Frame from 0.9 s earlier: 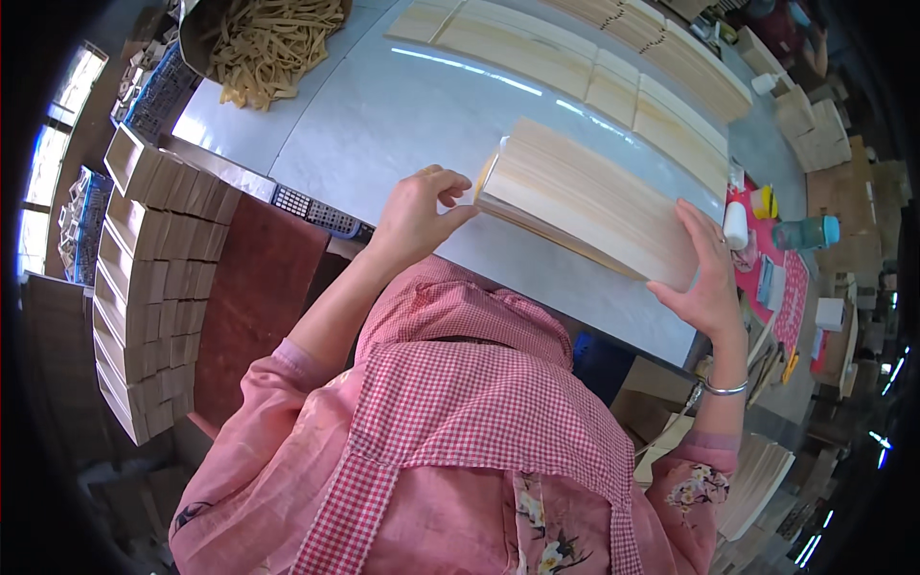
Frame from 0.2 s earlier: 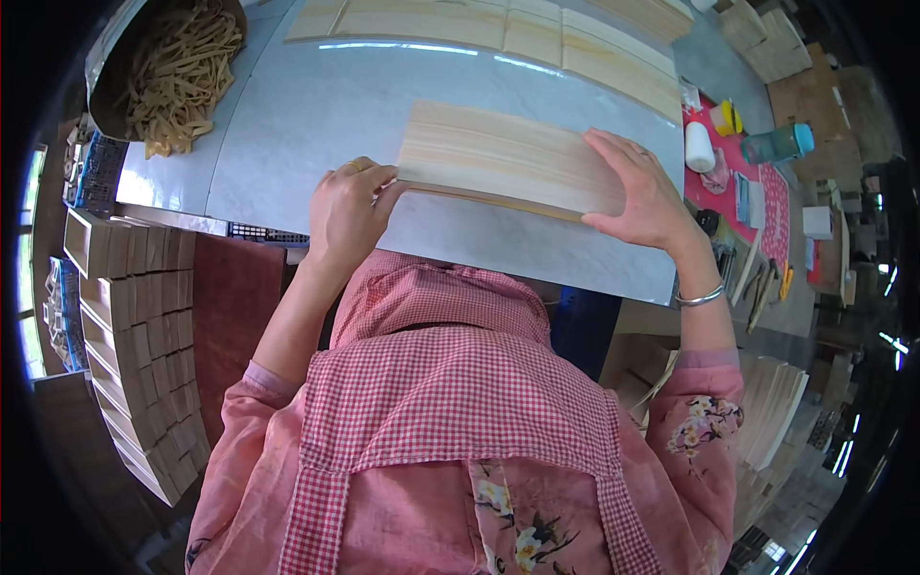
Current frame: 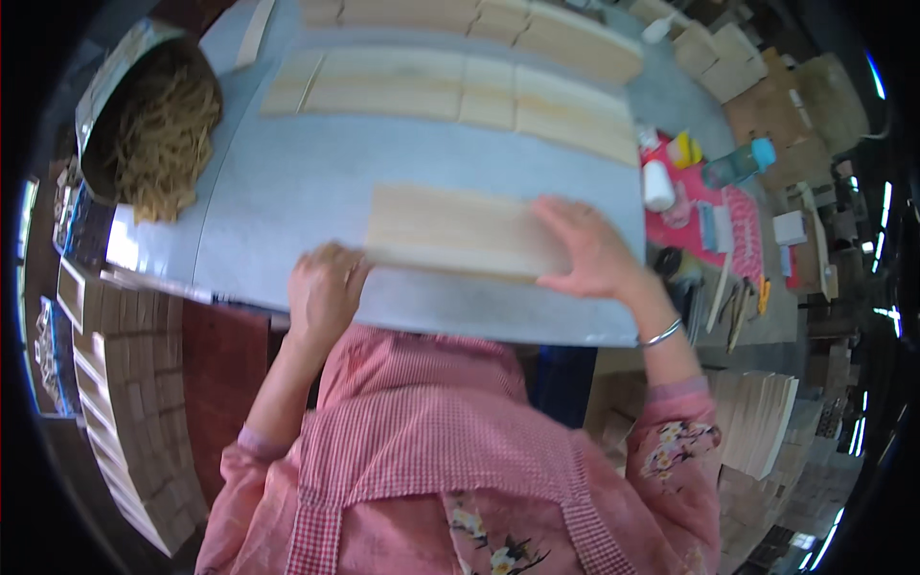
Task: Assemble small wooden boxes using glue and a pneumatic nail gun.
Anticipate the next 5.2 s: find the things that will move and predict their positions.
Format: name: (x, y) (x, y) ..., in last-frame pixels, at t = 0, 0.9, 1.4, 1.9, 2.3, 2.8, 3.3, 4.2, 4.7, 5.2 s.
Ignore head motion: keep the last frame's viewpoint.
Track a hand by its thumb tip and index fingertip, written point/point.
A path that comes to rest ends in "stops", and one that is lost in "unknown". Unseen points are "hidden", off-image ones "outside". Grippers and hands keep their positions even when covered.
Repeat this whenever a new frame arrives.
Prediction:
pale wooden box panel: (467, 230) (474, 237) (472, 241) (489, 239) (475, 239) (474, 237) (475, 234) (477, 234) (475, 225) (485, 242)
pneumatic nail gun: (683, 283) (683, 283) (683, 283) (683, 283) (683, 283) (683, 283) (683, 283) (683, 306) stops
left hand: (364, 263)/(359, 259) (357, 265)/(353, 260) (351, 270)/(347, 265) (393, 264)/(391, 245) (523, 284)/(525, 249) (524, 284)/(523, 252) (524, 282)/(522, 251) (533, 270)/(527, 237) (519, 260)/(514, 232) (487, 278)/(477, 266)
right hand: (549, 275)/(537, 208) (585, 286)/(592, 267) (577, 289)/(578, 290) (582, 265)/(588, 262) (562, 234)/(569, 226) (559, 234)/(564, 229) (551, 235)/(558, 229) (658, 300)/(680, 300) (651, 294)/(670, 295) (644, 294)/(658, 295)

